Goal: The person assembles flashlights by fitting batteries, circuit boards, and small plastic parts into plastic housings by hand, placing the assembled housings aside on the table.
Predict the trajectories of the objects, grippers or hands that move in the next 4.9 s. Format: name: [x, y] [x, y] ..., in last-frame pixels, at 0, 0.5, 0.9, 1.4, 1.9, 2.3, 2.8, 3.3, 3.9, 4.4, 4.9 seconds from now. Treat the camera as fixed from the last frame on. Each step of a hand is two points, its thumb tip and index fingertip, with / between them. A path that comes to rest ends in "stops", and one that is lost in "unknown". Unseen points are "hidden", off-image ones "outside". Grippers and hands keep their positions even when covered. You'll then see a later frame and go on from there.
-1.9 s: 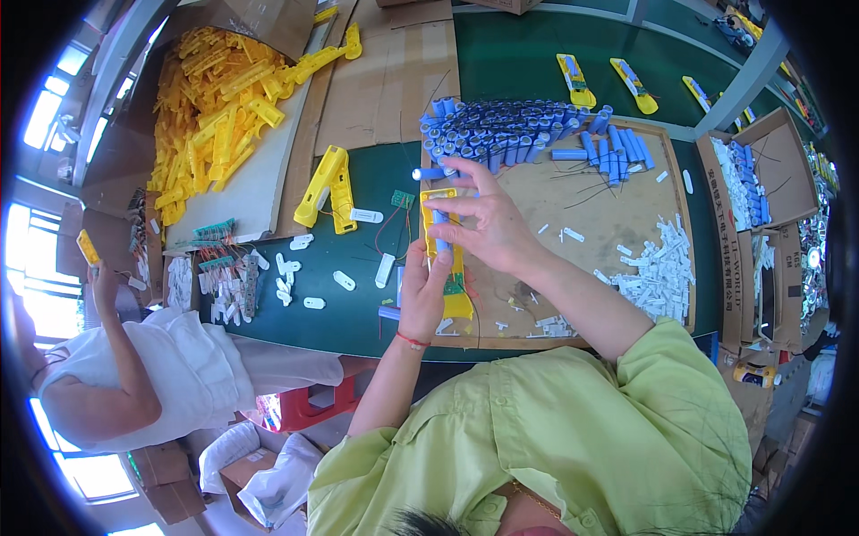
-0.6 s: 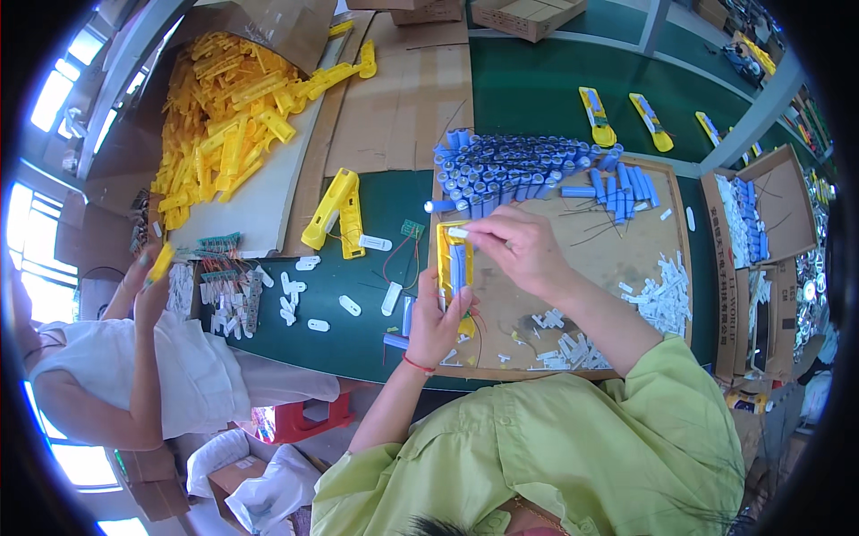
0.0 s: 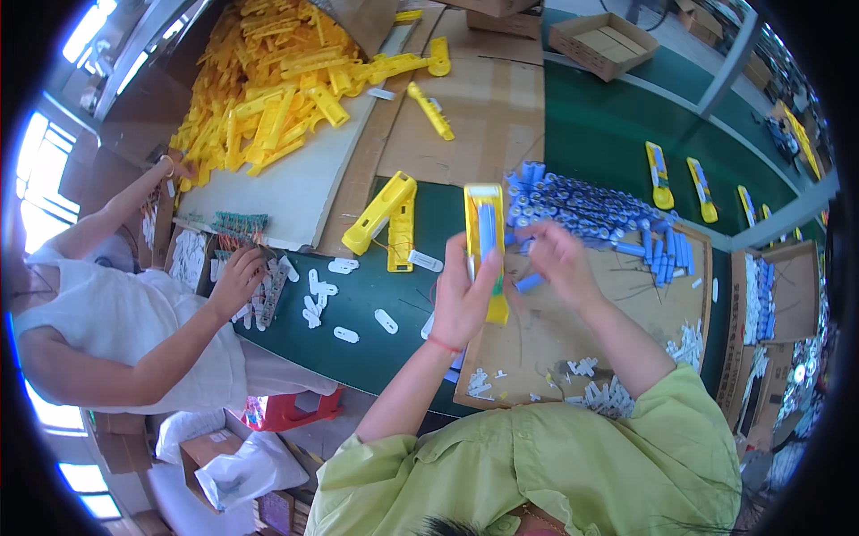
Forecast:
yellow flashlight housing with circuit board: [486, 252] [594, 130] [616, 155] stops
yellow flashlight housing with circuit board: [378, 212] [389, 204] [363, 192] [389, 218] [462, 298] [505, 316] [497, 338] [495, 331] [463, 292] [457, 295] [495, 319]
blue cylindrical battery: [487, 229] [597, 115] [617, 141] stops
blue cylindrical battery: [530, 281] [530, 281] [530, 281] [530, 281] [530, 281] [530, 281] [530, 281] [530, 281] [530, 281] [527, 299] [514, 303]
small white plastic strip: [483, 192] [592, 100] hidden hidden hidden hidden hidden hidden hidden hidden hidden
left hand: [499, 255]/[485, 239] [380, 228]/[364, 204] [350, 206]/[374, 193] [391, 236]/[390, 228] [481, 333]/[470, 300] [507, 361]/[497, 334] [497, 388]/[488, 345] [495, 388]/[480, 317] [470, 307]/[459, 279] [464, 307]/[455, 280] [501, 331]/[494, 301]
right hand: [514, 256]/[515, 246] [593, 155]/[603, 165] [496, 201]/[494, 129] [485, 329]/[483, 290] [491, 287]/[487, 277] [513, 248]/[529, 243] [503, 274]/[491, 314] [526, 246]/[495, 275] [475, 336]/[483, 332] [518, 313]/[526, 290] [491, 313]/[517, 298]

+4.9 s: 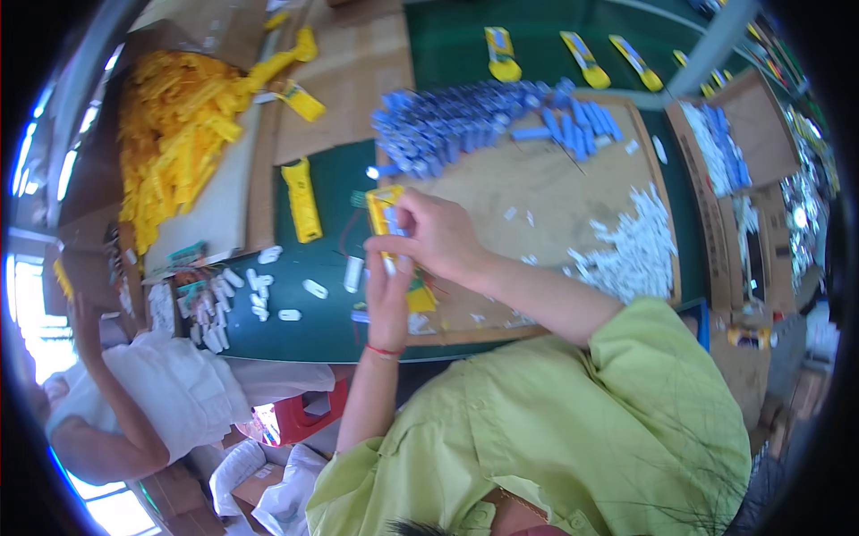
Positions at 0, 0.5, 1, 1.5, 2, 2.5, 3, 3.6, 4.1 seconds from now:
yellow flashlight housing with circuit board: [399, 249] [394, 248] [414, 250] [430, 237] [428, 226] [496, 52] [494, 62] stops
yellow flashlight housing with circuit board: [299, 100] [299, 100] [299, 100] [299, 100] [299, 100] [306, 104] [265, 68] [288, 156] [300, 203]
blue cylindrical battery: [393, 222] [384, 228] [408, 234] [420, 218] [415, 200] [490, 33] [491, 40] [493, 49] [493, 49]
small white plastic strip: hidden [512, 275] [496, 232] [401, 188] [402, 169] [491, 16] hidden hidden hidden
left hand: [405, 258]/[395, 233] [367, 247]/[399, 238] [414, 252]/[408, 236] [432, 237]/[418, 216] [424, 223]/[415, 199] [291, 109]/[293, 93] [284, 75]/[276, 79] [263, 145]/[294, 140] [330, 223]/[313, 206]
right hand: [381, 242]/[406, 219] [519, 282]/[516, 268] [496, 234]/[501, 227] [415, 184]/[419, 182] [412, 162]/[417, 155] [491, 18]/[490, 21] [389, 63]/[386, 30] [396, 194]/[390, 168] [416, 216]/[406, 188]

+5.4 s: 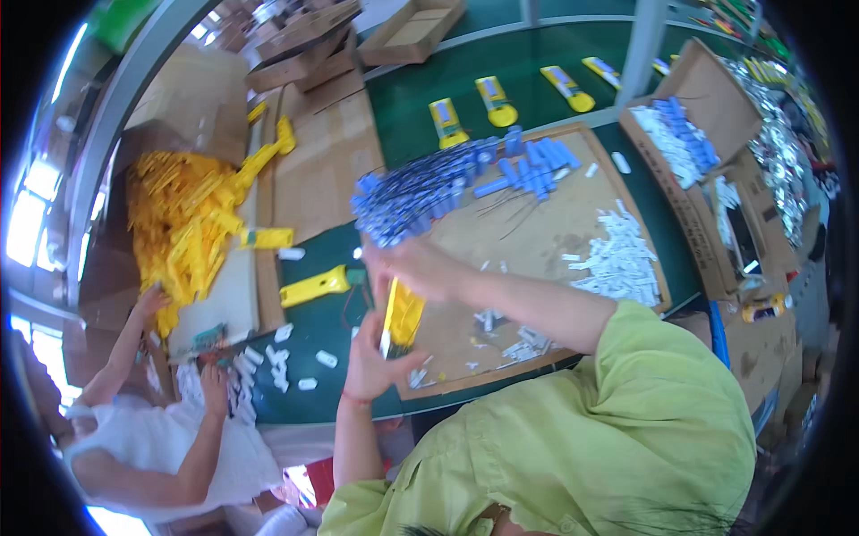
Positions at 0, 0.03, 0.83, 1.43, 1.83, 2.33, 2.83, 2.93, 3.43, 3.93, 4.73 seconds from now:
yellow flashlight housing with circuit board: [401, 314] [398, 303] [375, 270] [388, 287] [411, 297] [379, 308] [396, 318] [404, 307] [409, 301] [429, 108] [456, 122]
blue cylindrical battery: [491, 186] [491, 186] [491, 186] [444, 231] [403, 271] [367, 289] [387, 305] [399, 298] [407, 282] [439, 89] [457, 109]
small white plastic strip: hidden hidden hidden hidden hidden hidden [463, 280] [435, 256] [393, 253] hidden hidden
left hand: [420, 356]/[398, 326] [419, 349]/[393, 311] [381, 284]/[373, 264] [394, 291]/[390, 278] [420, 311]/[407, 283] [365, 306]/[380, 297] [376, 304]/[396, 304] [390, 301]/[402, 298] [407, 291]/[410, 283] [263, 241]/[245, 238] [275, 263]/[277, 243]
right hand: [369, 248]/[389, 289] [372, 236]/[386, 275] [394, 303]/[406, 300] [465, 246]/[456, 238] [425, 311]/[404, 303] [509, 268]/[495, 257] [477, 283]/[473, 279] [449, 265]/[446, 263] [403, 251]/[405, 234] [440, 72]/[442, 77] [341, 326]/[314, 302]

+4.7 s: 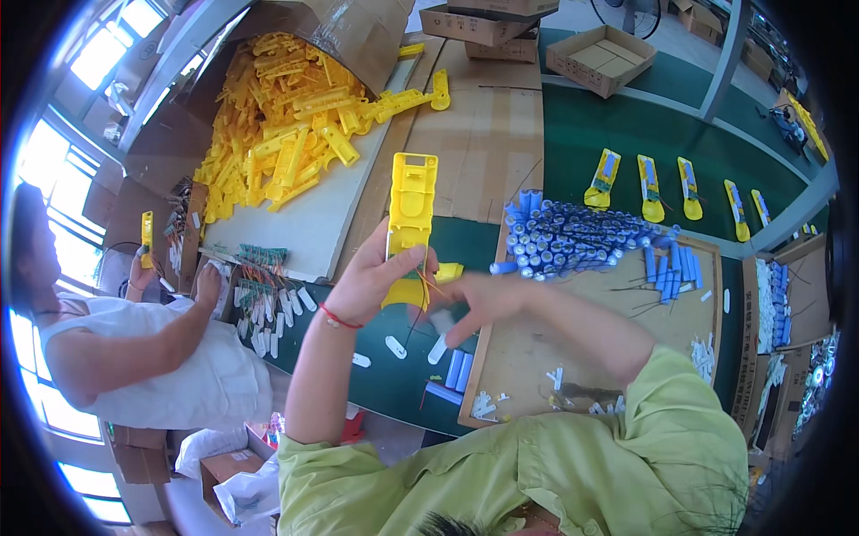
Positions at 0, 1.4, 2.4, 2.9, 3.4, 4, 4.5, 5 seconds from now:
yellow flashlight housing with circuit board: [409, 228] [521, 366] [516, 325] [545, 332] [546, 353] [552, 366] [531, 368] [516, 360]
blue cylindrical battery: hidden [667, 292] [649, 254] [579, 338] [562, 325] [558, 350] [537, 353] [516, 346]
left hand: [419, 246]/[423, 220] [513, 402]/[508, 357] [511, 328]/[511, 312] [544, 338]/[542, 313] [541, 362]/[539, 322] [549, 373]/[550, 343] [520, 344]/[528, 339] [495, 325]/[511, 324]
right hand: [451, 340]/[423, 295] [521, 296]/[507, 329] [641, 259]/[645, 259] [569, 351]/[575, 343] [551, 358]/[549, 343] [580, 324]/[592, 289] [556, 337]/[554, 306] [564, 356]/[559, 350]

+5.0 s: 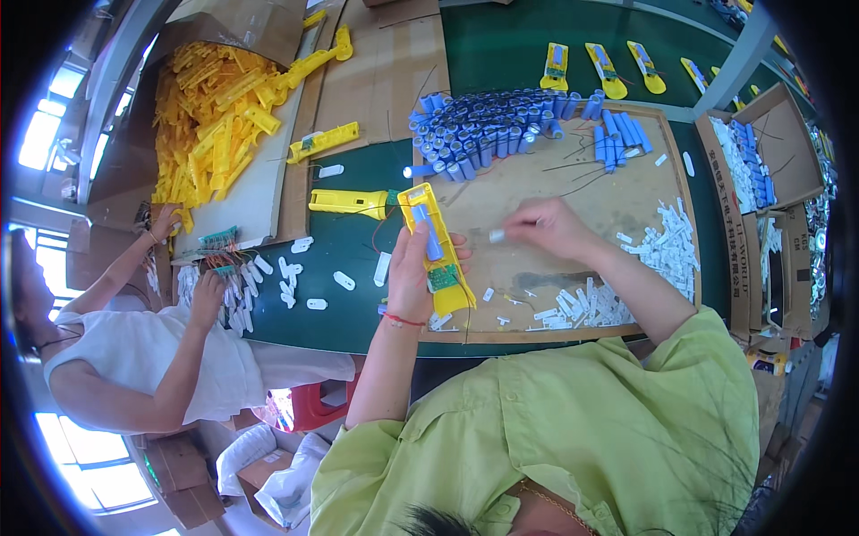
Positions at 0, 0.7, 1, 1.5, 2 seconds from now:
yellow flashlight housing with circuit board: [436, 249] [422, 246] [356, 204] [474, 49] [416, 62]
yellow flashlight housing with circuit board: [323, 141] [323, 141] [323, 141] [336, 146] [264, 156]
blue cylindrical battery: [427, 232] [423, 224] [352, 191] [470, 34] [412, 49]
small white plastic strip: [497, 236] [416, 194] [355, 163] [468, 20] hidden
left hand: [414, 223]/[437, 223] [432, 231]/[434, 226] [373, 192]/[381, 186] [318, 153]/[311, 134] [285, 165]/[287, 157]
right hand: [509, 246]/[501, 241] [422, 194]/[425, 180] [411, 219]/[417, 210] [490, 67]/[504, 77] [359, 167]/[333, 123]

